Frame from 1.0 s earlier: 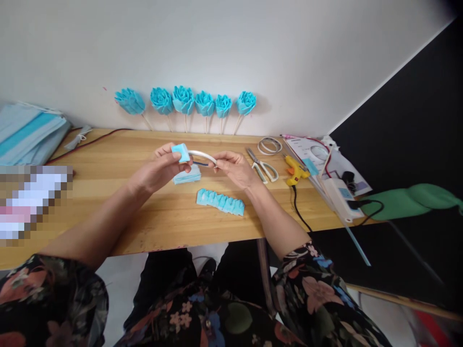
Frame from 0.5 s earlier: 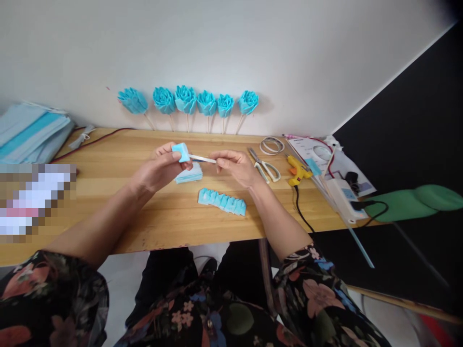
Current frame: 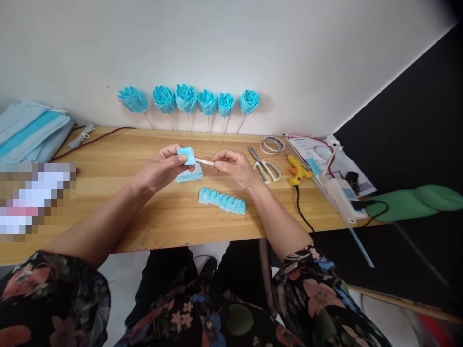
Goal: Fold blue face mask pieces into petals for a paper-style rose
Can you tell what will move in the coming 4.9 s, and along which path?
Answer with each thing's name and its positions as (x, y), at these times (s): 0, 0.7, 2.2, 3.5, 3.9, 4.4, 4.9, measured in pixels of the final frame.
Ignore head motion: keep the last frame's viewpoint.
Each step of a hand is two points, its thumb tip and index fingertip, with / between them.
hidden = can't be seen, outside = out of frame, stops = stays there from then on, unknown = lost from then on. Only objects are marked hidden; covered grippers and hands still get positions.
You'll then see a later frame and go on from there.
folded blue mask petal: (187, 156) (191, 162) (199, 171) (191, 157) (184, 148) (185, 152) (195, 169)
thin white tape roll: (197, 161) (201, 156) (199, 150) (188, 143) (196, 145) (203, 150) (215, 160)
white-handled scissors: (262, 166) (262, 166) (262, 166) (262, 166) (262, 169) (253, 227) (222, 232)
left hand: (188, 157)/(184, 162) (194, 167)/(188, 167) (201, 173)/(199, 173) (192, 158)/(188, 161) (185, 150)/(179, 155) (186, 156)/(182, 159) (196, 171)/(191, 172)
right hand: (212, 165)/(210, 163) (217, 161)/(208, 159) (213, 164)/(206, 157) (247, 162)/(248, 164) (261, 173)/(264, 166) (287, 207)/(241, 185) (259, 195)/(213, 194)

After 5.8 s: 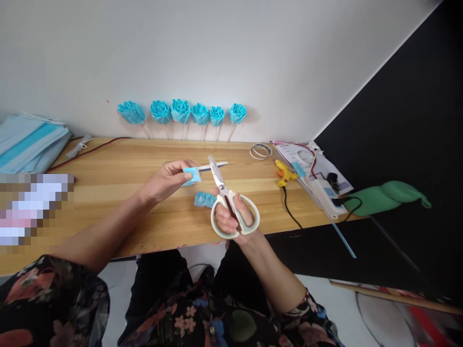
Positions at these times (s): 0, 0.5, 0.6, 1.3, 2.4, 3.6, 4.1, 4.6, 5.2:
folded blue mask petal: (192, 175) (194, 176) (197, 180) (199, 186) (191, 175) (197, 177) (226, 164) (220, 166) (230, 193)
thin white tape roll: (211, 167) (209, 165) (210, 169) (211, 172) (209, 166) (205, 166) (221, 154) (219, 163) (219, 163)
white-handled scissors: (226, 196) (253, 184) (257, 177) (242, 176) (236, 195) (259, 187) (264, 196) (267, 193) (257, 190)
left hand: (194, 176)/(189, 180) (197, 178)/(191, 180) (201, 185)/(196, 184) (204, 192)/(203, 190) (193, 175)/(189, 179) (201, 179)/(193, 180) (225, 167)/(222, 167) (223, 168)/(216, 171) (233, 194)/(227, 194)
right hand: (234, 193)/(211, 196) (250, 186)/(239, 176) (233, 183)/(244, 169) (227, 179)/(233, 165) (246, 190)/(217, 198) (250, 190)/(238, 184) (250, 183)/(254, 194) (254, 181)/(259, 197) (253, 181)/(262, 192)

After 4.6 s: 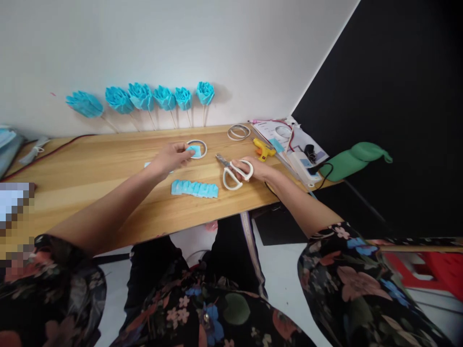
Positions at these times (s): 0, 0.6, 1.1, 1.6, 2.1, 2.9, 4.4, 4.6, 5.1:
folded blue mask petal: (194, 151) (204, 176) (212, 170) (214, 171) (176, 161) (173, 162) (177, 168) stops
white-handled scissors: (231, 168) (212, 165) (210, 161) (219, 163) (218, 169) (212, 169) stops
left hand: (196, 153)/(191, 157) (207, 176)/(201, 178) (214, 171)/(210, 173) (215, 171)/(209, 172) (179, 164)/(176, 167) (177, 165)/(171, 169) (181, 168)/(173, 173) (179, 168)/(174, 172) (182, 172)/(175, 176)
right hand: (228, 161)/(238, 177) (225, 160)/(238, 171) (233, 161)/(230, 166) (233, 164)/(230, 165) (227, 157)/(227, 163) (214, 155)/(213, 156) (185, 168)/(180, 171) (185, 170)/(178, 171) (183, 165)/(177, 156)

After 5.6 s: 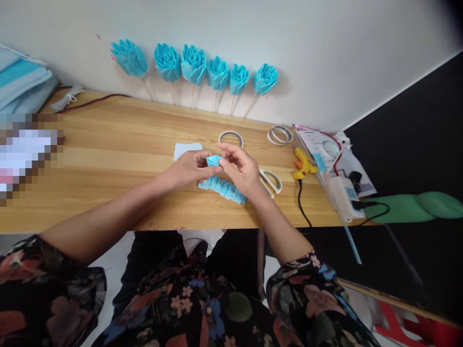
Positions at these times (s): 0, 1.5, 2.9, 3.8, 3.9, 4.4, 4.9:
folded blue mask petal: (213, 161) (212, 151) (214, 157) (213, 152) (213, 152) (214, 149) (216, 156)
left hand: (222, 169)/(214, 171) (214, 156)/(206, 159) (217, 159)/(208, 168) (215, 154)/(209, 161) (216, 154)/(209, 159) (213, 150)/(206, 155) (216, 154)/(209, 160)
right hand: (220, 161)/(216, 146) (256, 163)/(252, 163) (226, 157)/(217, 158) (227, 140)/(218, 131) (220, 140)/(212, 132) (217, 149)/(211, 136) (217, 147)/(213, 137)

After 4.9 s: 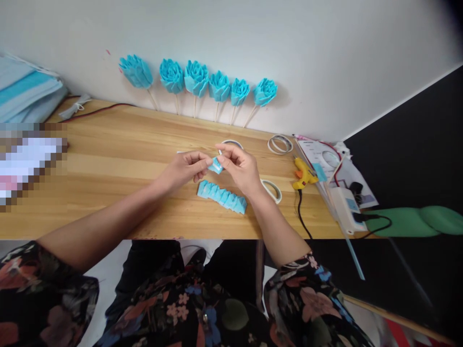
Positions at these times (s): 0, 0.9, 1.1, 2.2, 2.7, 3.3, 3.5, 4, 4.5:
folded blue mask petal: (216, 166) (183, 145) (183, 144) (183, 144) (183, 144) (183, 144) (183, 144) (183, 144) hidden
white-handled scissors: (265, 186) (265, 186) (265, 186) (255, 182) (271, 176) stops
left hand: (216, 164)/(208, 169) (178, 144)/(177, 148) (178, 141)/(179, 144) unknown
right hand: (217, 157)/(214, 147) (233, 144)/(228, 140) (236, 143)/(231, 137) (259, 191)/(259, 180) (244, 163)/(244, 154) (239, 148)/(232, 149) (234, 149)/(226, 148) (219, 156)/(210, 152) (205, 154)/(204, 159)

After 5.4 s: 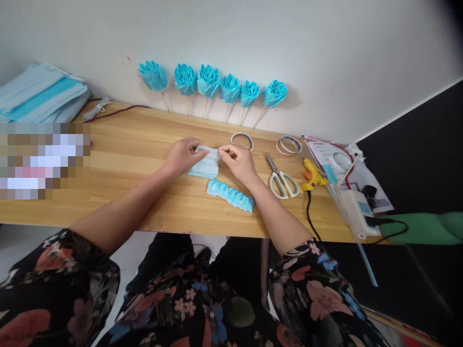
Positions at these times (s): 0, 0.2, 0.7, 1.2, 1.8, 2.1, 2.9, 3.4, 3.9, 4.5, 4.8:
pale blue rectangular mask piece: (208, 154) (211, 148) (209, 150) (203, 143) (208, 147) stops
left hand: (206, 151)/(204, 153) (207, 146)/(200, 151) (212, 149)/(208, 151) (203, 144)/(202, 140) (208, 148)/(206, 144) (212, 148)/(210, 140) (211, 152)/(212, 136) (214, 150)/(210, 158) (212, 146)/(204, 158) stops
right hand: (220, 151)/(217, 155) (222, 147)/(219, 145) (220, 148)/(220, 134) (220, 153)/(220, 143) (218, 151)/(220, 154) (220, 150)/(222, 155) (215, 156)/(214, 139) (216, 153)/(214, 138) (218, 152)/(217, 133) (222, 155)/(207, 150) (219, 156)/(207, 154)

